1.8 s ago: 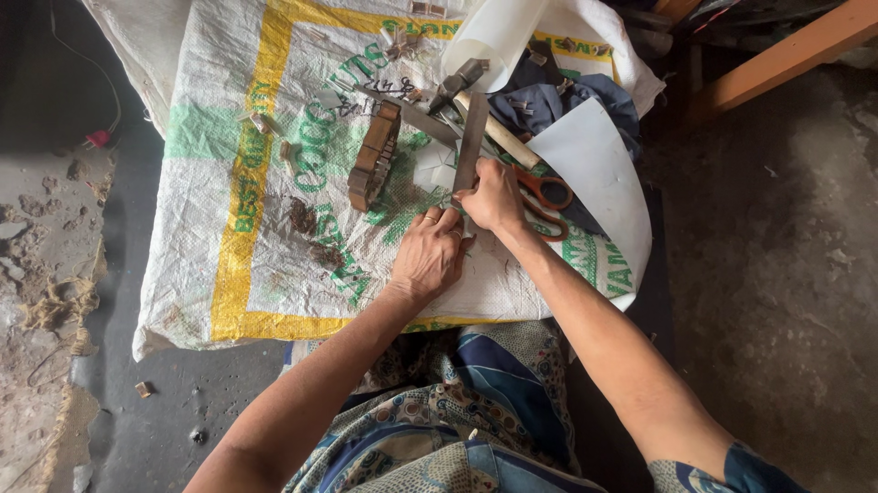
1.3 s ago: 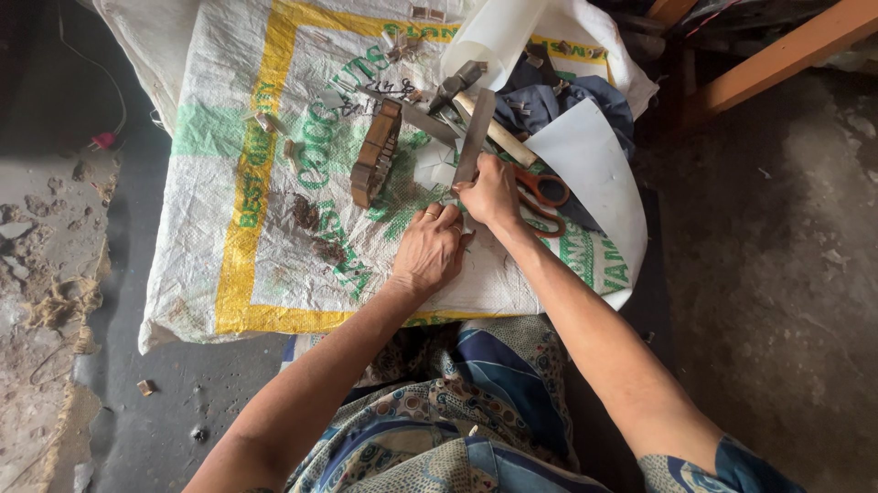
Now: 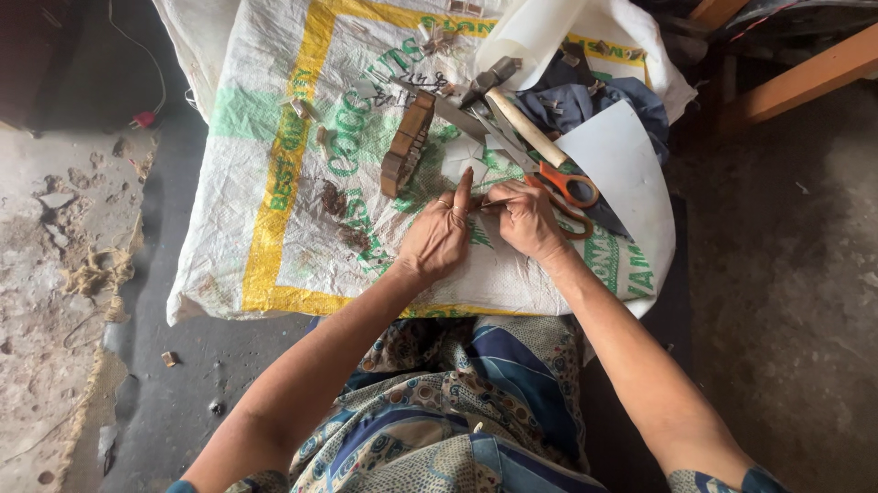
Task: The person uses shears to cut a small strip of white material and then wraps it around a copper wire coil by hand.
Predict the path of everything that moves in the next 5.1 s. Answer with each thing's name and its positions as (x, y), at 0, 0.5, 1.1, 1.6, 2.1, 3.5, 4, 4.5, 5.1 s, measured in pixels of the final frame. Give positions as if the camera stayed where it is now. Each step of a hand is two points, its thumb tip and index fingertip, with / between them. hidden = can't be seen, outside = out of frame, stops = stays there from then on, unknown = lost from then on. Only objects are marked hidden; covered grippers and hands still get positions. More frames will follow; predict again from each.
flat steel ruler: (495, 204) (497, 206) (507, 145) (467, 163) (478, 119) stops
small white insulation strip: hidden hidden hidden hidden (461, 199) (447, 214) (445, 223) (442, 214) (432, 193)
left hand: (459, 223)/(462, 165) (459, 226)/(462, 175) (462, 227)/(458, 179) (455, 201)/(461, 177) (459, 199)/(450, 161) (443, 213)/(438, 211) (431, 214)/(428, 212) (431, 210)/(431, 210) (430, 197)/(431, 188)
right hand: (497, 200)/(490, 202) (496, 207)/(486, 206) (479, 193)/(489, 183) (493, 196)/(503, 166) (468, 208)/(466, 192) (454, 226)/(447, 206) (447, 233)/(439, 207) (443, 216)/(440, 207) (434, 193)/(435, 195)

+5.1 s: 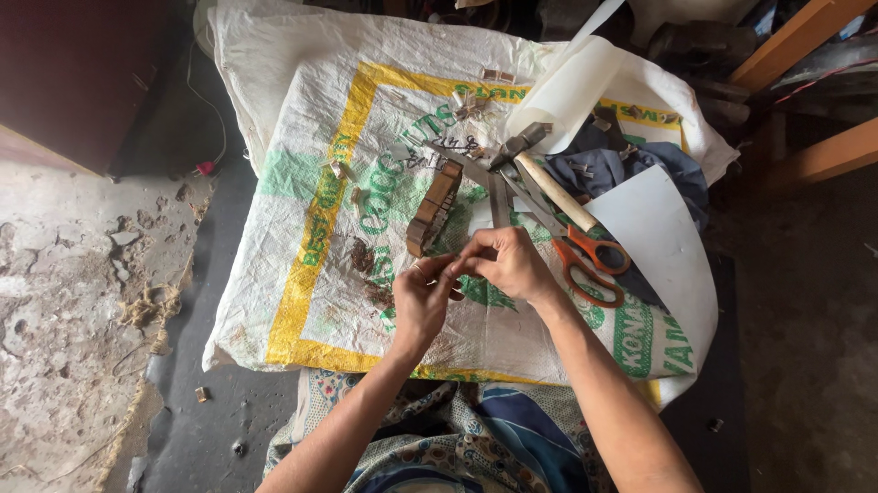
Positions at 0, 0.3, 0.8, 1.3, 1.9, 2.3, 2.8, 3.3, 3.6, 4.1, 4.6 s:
small white insulation strip: (457, 263) (452, 215) (450, 214) (447, 215) (454, 211) (451, 219) hidden hidden hidden hidden hidden
left hand: (454, 267)/(456, 257) (421, 241)/(402, 212) (430, 189)/(436, 180) (432, 189)/(437, 179) (440, 199)/(422, 174) (445, 172)/(446, 158) (447, 177)/(447, 163) (453, 174)/(454, 165) stops
right hand: (458, 263)/(460, 265) (456, 208)/(458, 213) (449, 212)/(456, 212) (452, 206)/(457, 212) (462, 210)/(458, 202) (454, 221)/(461, 225) (459, 226)/(454, 226) (460, 232)/(451, 222) (457, 229)/(451, 221) (458, 226)/(452, 219) (458, 218)/(458, 221)

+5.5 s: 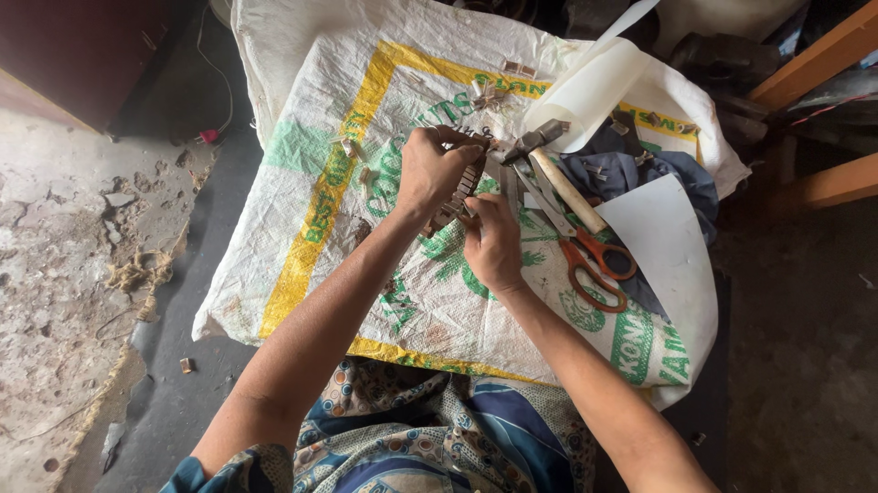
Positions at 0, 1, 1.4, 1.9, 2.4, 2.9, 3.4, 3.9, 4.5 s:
left hand: (472, 151)/(476, 141) (474, 151)/(478, 142) (472, 151)/(476, 143) (474, 153)/(478, 144) (471, 152)/(475, 144) (474, 155)/(478, 145) (472, 154)/(478, 145) (475, 156)/(477, 148) (476, 169)/(480, 156)
right hand: (469, 217)/(469, 202) (478, 202)/(471, 207) (475, 202)/(476, 210) (475, 200)/(476, 207) (474, 201)/(473, 208) (471, 201)/(471, 210) (471, 215)/(469, 203) (474, 202)/(476, 205) (470, 214)/(471, 211)

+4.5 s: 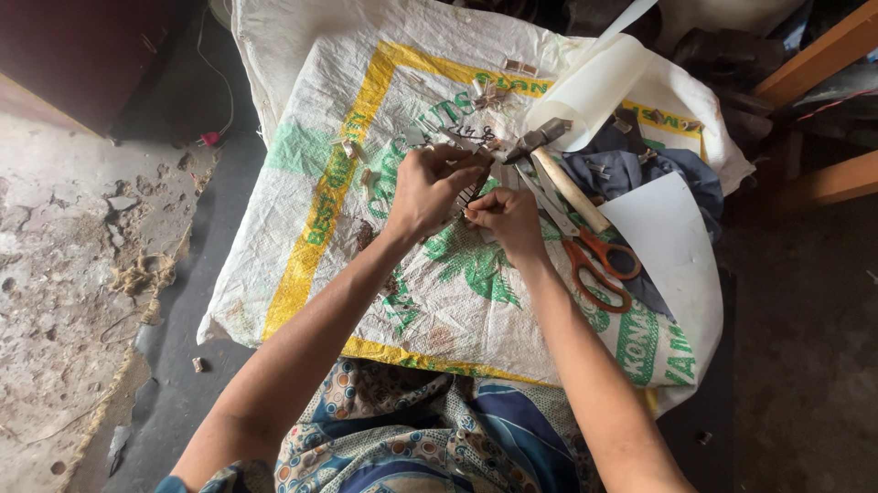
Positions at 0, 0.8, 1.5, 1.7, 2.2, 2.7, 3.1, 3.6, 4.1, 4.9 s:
left hand: (474, 168)/(479, 154) (449, 235)/(452, 162) (433, 244)/(417, 190) (433, 241)/(420, 190) (435, 243)/(427, 190) (435, 242)/(433, 182) (438, 239)/(440, 190) (442, 234)/(446, 197) (443, 233)/(448, 203) (451, 231)/(448, 217)
right hand: (471, 213)/(472, 209) (483, 200)/(483, 194) (478, 194)/(481, 191) (474, 188)/(480, 189) (464, 190)/(474, 195) (461, 199)/(463, 185) (465, 203)/(468, 184) (470, 200)/(468, 185) (468, 206)/(465, 188) (466, 212)/(471, 194)

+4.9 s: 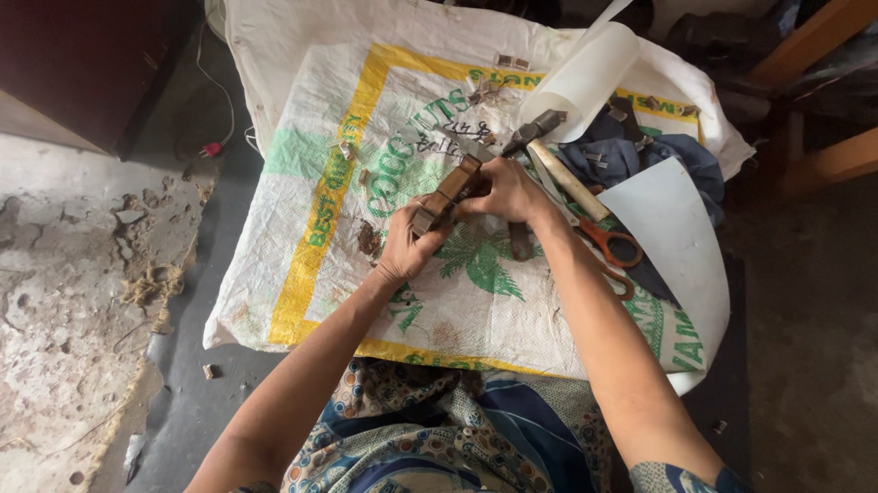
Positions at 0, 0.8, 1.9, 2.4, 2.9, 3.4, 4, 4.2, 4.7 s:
brown motor stator with copper coil slots: (447, 196) (448, 194) (447, 209) (463, 192) (478, 177) (466, 165) (461, 173) stops
orange-handled shears: (580, 225) (580, 225) (580, 225) (580, 225) (580, 225) (580, 225) (580, 225) (583, 228) (564, 241)
left hand: (446, 233)/(442, 220) (446, 230)/(440, 217) (463, 242)/(466, 155) (515, 171)/(481, 194) (545, 128)/(487, 152) (486, 154)/(460, 143) (434, 192)/(435, 191) (435, 196)/(441, 187) (437, 195)/(447, 182)
right hand: (461, 214)/(466, 196) (461, 202)/(457, 183) (526, 166)/(529, 160) (521, 179)/(531, 171) (512, 189)/(518, 181) (463, 207)/(466, 186) (547, 213)/(549, 189) (546, 212)/(543, 181) (528, 223)/(532, 224)

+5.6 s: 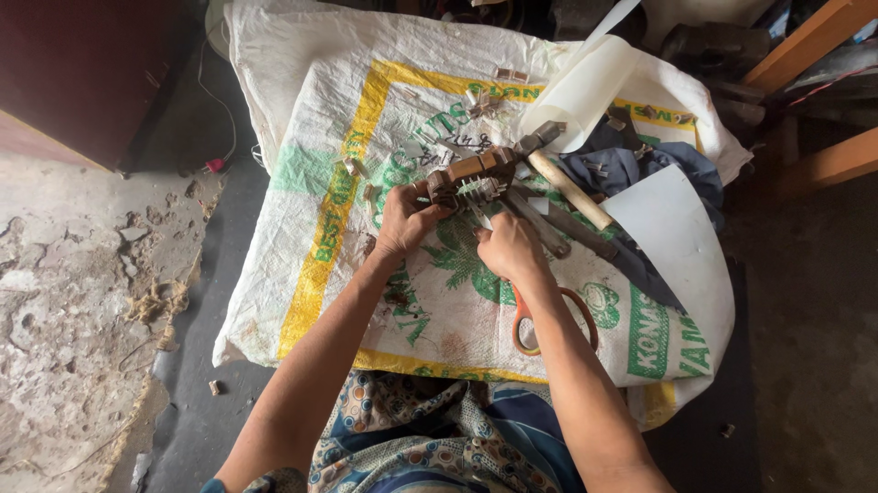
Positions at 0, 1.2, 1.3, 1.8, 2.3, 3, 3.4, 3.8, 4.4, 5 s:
brown motor stator with copper coil slots: (471, 181) (465, 183) (467, 182) (469, 185) (463, 193) (458, 190) (455, 191) (441, 198) stops
orange-handled shears: (519, 267) (511, 270) (508, 270) (537, 262) (565, 227) (555, 247) stops
left hand: (443, 209)/(445, 196) (441, 208)/(447, 196) (441, 211)/(446, 195) (441, 210)/(448, 195) (432, 205)/(442, 191) (461, 190)/(449, 178) (464, 177)/(470, 163) (452, 196)/(450, 180) (434, 214)/(443, 175) (430, 203)/(444, 191)
right hand: (483, 229)/(493, 232) (479, 237)/(479, 237) (478, 236)/(478, 230) (492, 229)/(496, 236) (545, 199)/(551, 181) (461, 233)/(460, 227) (467, 217)/(467, 209) (466, 212)/(465, 215) (463, 212)/(467, 217) (475, 215)/(468, 216)

